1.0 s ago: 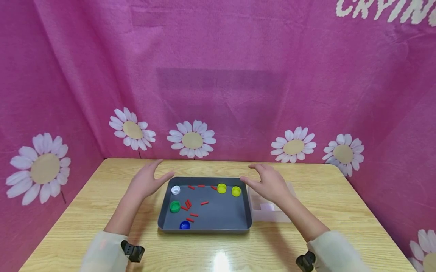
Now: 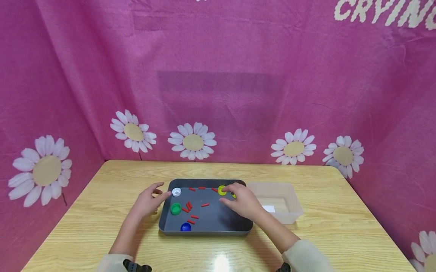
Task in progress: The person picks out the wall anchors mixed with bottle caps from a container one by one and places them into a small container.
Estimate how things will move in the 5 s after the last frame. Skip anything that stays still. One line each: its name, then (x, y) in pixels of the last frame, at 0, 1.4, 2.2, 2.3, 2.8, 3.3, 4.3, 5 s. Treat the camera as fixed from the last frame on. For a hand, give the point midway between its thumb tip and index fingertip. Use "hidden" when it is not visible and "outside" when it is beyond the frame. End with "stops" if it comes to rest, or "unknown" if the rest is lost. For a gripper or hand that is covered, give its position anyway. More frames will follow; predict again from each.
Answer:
red wall anchor: (205, 205) (204, 207) (213, 197) (216, 195) (226, 189) (241, 184) (263, 187) (263, 189)
right hand: (224, 194) (208, 205) (216, 195) (218, 194) (228, 189) (241, 183) (263, 186) (264, 188)

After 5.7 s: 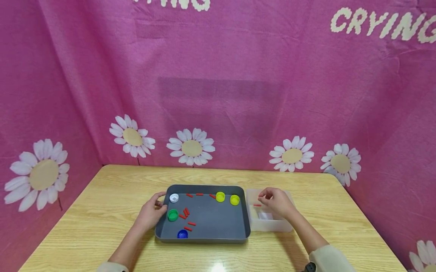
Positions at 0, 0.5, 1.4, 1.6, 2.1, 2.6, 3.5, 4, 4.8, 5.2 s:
right hand: (261, 196) (256, 191) (231, 195) (226, 195) (215, 202) (205, 211) (197, 219) (197, 220) (198, 219) (202, 216)

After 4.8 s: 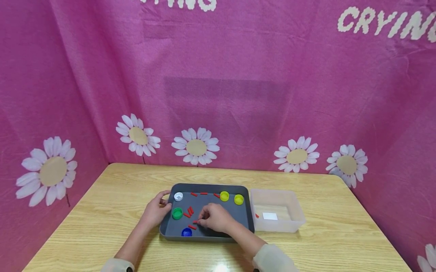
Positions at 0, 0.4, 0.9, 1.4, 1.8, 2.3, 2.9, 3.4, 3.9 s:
red wall anchor: (196, 222) (200, 217) (208, 209) (219, 203) (228, 198) (242, 195) (254, 194) (261, 196) (264, 199)
right hand: (203, 218) (206, 215) (214, 208) (224, 201) (232, 198) (246, 194) (258, 193) (266, 195) (268, 198)

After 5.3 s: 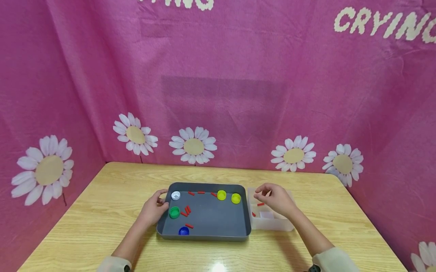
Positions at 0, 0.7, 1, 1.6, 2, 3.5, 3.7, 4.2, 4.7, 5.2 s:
red wall anchor: (189, 226) (189, 226) (189, 226) (189, 226) (189, 226) (189, 226) (188, 225) (188, 225) (192, 222) (199, 215)
right hand: (256, 193) (242, 194) (236, 196) (222, 200) (209, 208) (194, 223) (194, 223) (196, 223) (199, 219) (205, 213)

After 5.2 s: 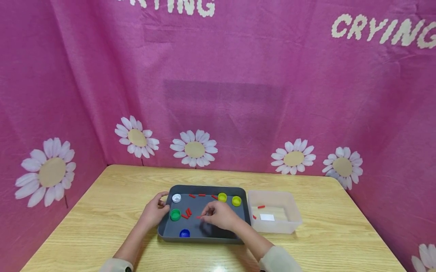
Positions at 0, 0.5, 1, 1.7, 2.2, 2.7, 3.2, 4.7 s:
red wall anchor: (200, 217) (208, 210) (219, 204) (237, 198) (245, 198) (252, 200) (260, 204) (264, 213)
right hand: (206, 215) (213, 209) (225, 202) (241, 198) (249, 197) (255, 199) (263, 203) (266, 205)

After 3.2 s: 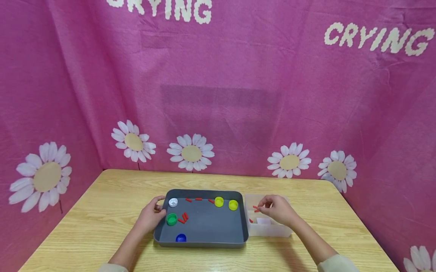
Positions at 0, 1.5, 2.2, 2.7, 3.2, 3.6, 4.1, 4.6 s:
red wall anchor: (256, 207) (260, 216) stops
right hand: (260, 206) (263, 208) (254, 199) (240, 196) (226, 198) (217, 201) (213, 203) (212, 203)

